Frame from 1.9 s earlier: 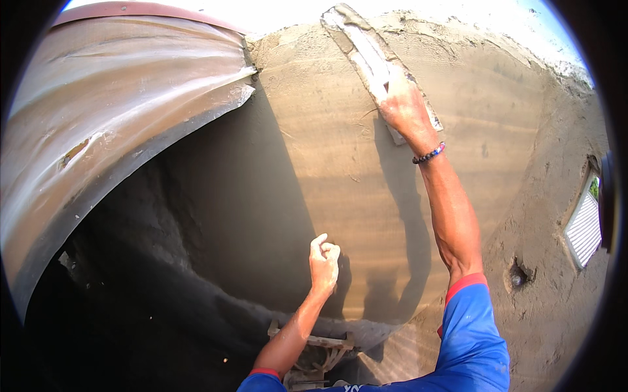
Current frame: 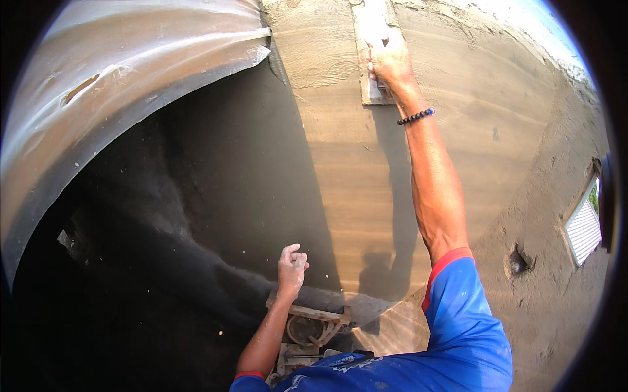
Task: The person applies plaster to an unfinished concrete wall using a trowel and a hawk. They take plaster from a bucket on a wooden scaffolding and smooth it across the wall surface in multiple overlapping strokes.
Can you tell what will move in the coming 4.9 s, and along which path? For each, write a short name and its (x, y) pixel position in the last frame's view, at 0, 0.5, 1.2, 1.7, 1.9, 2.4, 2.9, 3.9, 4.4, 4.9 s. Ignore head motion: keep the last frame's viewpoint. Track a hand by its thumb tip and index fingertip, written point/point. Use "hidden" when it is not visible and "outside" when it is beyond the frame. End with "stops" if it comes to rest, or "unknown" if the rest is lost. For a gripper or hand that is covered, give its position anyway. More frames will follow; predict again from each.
rectangular plastering trowel: (377, 44) (516, 136) (359, 198) (356, 68) (345, 149) (309, 76) (354, 177) (481, 83) (338, 55) (370, 147)
left hand: (304, 256)/(300, 247) (300, 267)/(297, 260) (292, 282)/(289, 276) (283, 287)/(282, 283) (289, 292)/(286, 288) (291, 298)/(289, 294) (275, 316)/(275, 312) (283, 300)/(283, 297) (296, 295)/(295, 292) (285, 311)/(284, 307)
right hand: (368, 38)/(373, 44) (523, 139)/(521, 145) (359, 205)/(365, 191) (367, 65)/(374, 54) (347, 151)/(352, 139) (307, 74)/(306, 56) (362, 179)/(364, 164) (494, 81)/(489, 90) (344, 47)/(351, 38) (379, 149)/(385, 139)

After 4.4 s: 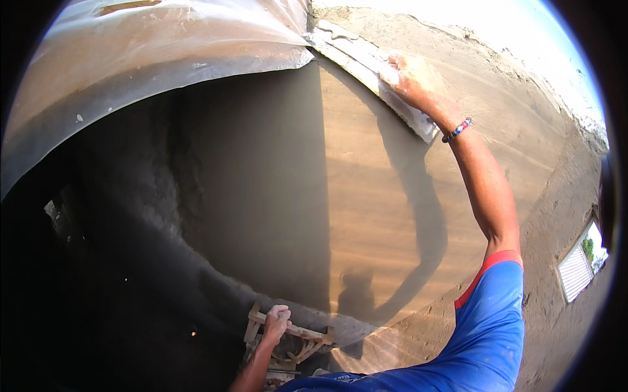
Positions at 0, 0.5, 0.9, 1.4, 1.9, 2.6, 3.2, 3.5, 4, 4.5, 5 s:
rectangular plastering trowel: (378, 75) (393, 173) (399, 47) (429, 71) (386, 228) (404, 219) (475, 131) (500, 149) (422, 193) (446, 111) (428, 116)
left hand: (288, 311)/(287, 308) (275, 326)/(274, 322) (282, 321)/(280, 319) (281, 325)/(280, 322) (290, 321)/(290, 318) (300, 317)/(300, 313) (285, 320)/(286, 320) (286, 318)/(287, 317) (287, 316)/(287, 317) (283, 330)/(283, 329) (270, 338)/(270, 336)
right hand: (387, 68)/(393, 61) (403, 176)/(409, 167) (403, 50)/(402, 29) (443, 74)/(450, 62) (390, 237)/(390, 227) (412, 232)/(417, 216) (484, 144)/(491, 130) (509, 163)/(512, 158) (427, 213)/(437, 197) (459, 114)/(464, 110) (446, 124)/(453, 114)

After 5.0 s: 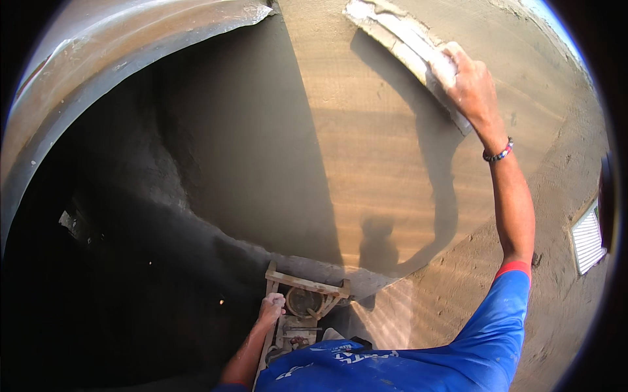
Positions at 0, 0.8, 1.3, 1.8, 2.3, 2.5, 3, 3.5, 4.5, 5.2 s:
rectangular plastering trowel: (414, 56) (351, 145) (389, 101) (336, 202) (321, 185) (342, 225) (277, 80) (305, 197) (322, 172) (389, 258)
left hand: (283, 299)/(283, 297) (277, 312)/(276, 310) (285, 312)/(284, 310) (293, 307)/(292, 304) (301, 302)/(301, 300) (294, 313)/(292, 310) (295, 306)/(294, 305) (280, 319)/(279, 318) (274, 320)/(274, 318) (280, 320)/(280, 318)
right hand: (435, 63)/(444, 53) (359, 164)/(361, 147) (409, 119)/(418, 112) (340, 205)/(343, 198) (324, 191)/(328, 187) (341, 227)/(344, 222) (271, 74)/(278, 59) (307, 202)/(311, 190) (329, 176)/(334, 163) (387, 263)/(392, 255)

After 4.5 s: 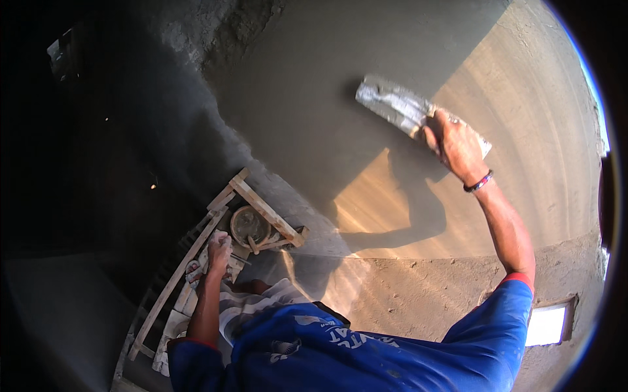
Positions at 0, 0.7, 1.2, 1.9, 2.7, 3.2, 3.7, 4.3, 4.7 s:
rectangular plastering trowel: (422, 118) (382, 235) (478, 147) (522, 140) (553, 189) (552, 223) (406, 187) (560, 214) (547, 216)
left hand: (228, 237)/(227, 234) (238, 240)/(238, 238) (275, 206)/(274, 203) (262, 210)/(261, 209) (261, 208)/(259, 209) (269, 211)/(267, 211) (302, 202)/(299, 202) (385, 100)/(399, 59) (482, 106)/(497, 73)
right hand: (428, 127)/(438, 119) (379, 239)/(386, 234) (471, 170)/(484, 162) (519, 160)/(529, 154) (554, 195)/(552, 197) (554, 228)/(552, 229) (401, 201)/(410, 193) (564, 217)/(560, 221) (545, 225)/(546, 226)

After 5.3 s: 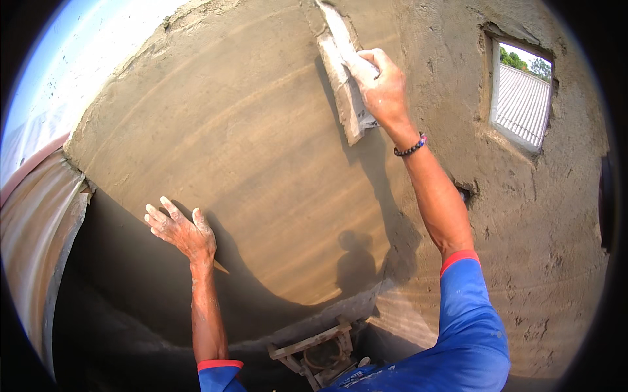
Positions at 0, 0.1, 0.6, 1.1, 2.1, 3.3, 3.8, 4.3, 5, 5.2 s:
rectangular plastering trowel: (345, 73) (387, 45) (380, 220) (266, 67) (202, 232) (152, 172) (130, 201) (249, 286) (221, 288) (141, 229)
left hand: (196, 206)/(161, 198) (202, 206)/(167, 198) (204, 207)/(168, 199) (207, 212)/(171, 202) (254, 334)/(233, 335) (278, 357)/(261, 359) (285, 365)/(269, 367) (288, 381)/(276, 382) (303, 375)/(294, 376) (307, 371)/(299, 372)
right hand: (351, 67)/(359, 57) (384, 26)/(391, 32) (386, 217)/(389, 214) (277, 65)/(289, 63) (206, 242)/(200, 231) (152, 167)/(145, 150) (122, 202)/(119, 186) (252, 289)/(246, 282) (231, 290)/(227, 281) (132, 239)/(127, 225)

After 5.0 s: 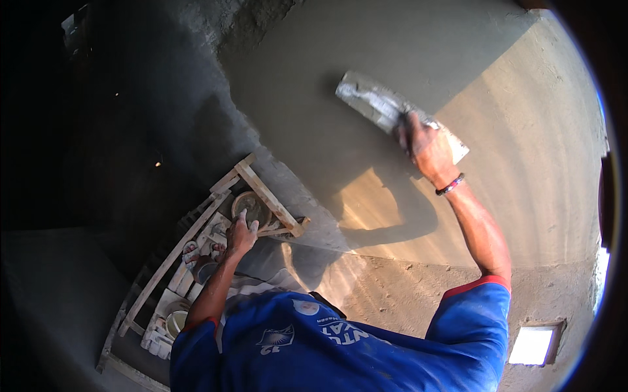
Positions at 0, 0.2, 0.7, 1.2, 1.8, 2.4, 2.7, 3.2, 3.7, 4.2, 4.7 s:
rectangular plastering trowel: (400, 117) (479, 36) (338, 152) (336, 76) (276, 96) (361, 202) (357, 201) (359, 192) (377, 227) (539, 226) (540, 232)
left hand: (257, 221)/(244, 208) (263, 223)/(252, 211) (221, 226)/(210, 221) (231, 218)/(221, 212) (221, 245)/(213, 242) (224, 246)/(215, 242) (218, 240)/(210, 237) (221, 231)/(213, 227) (234, 220)/(229, 215) (252, 212)/(246, 204) (288, 195)/(283, 187)
right hand: (404, 131)/(412, 124) (468, 20)/(477, 16) (342, 157)/(342, 147) (338, 80)/(337, 72) (272, 99)/(277, 96) (351, 210)/(353, 207) (349, 204)/(352, 203) (345, 196)/(348, 194) (389, 229)/(392, 230) (542, 236)/(539, 230) (541, 237)/(539, 242)

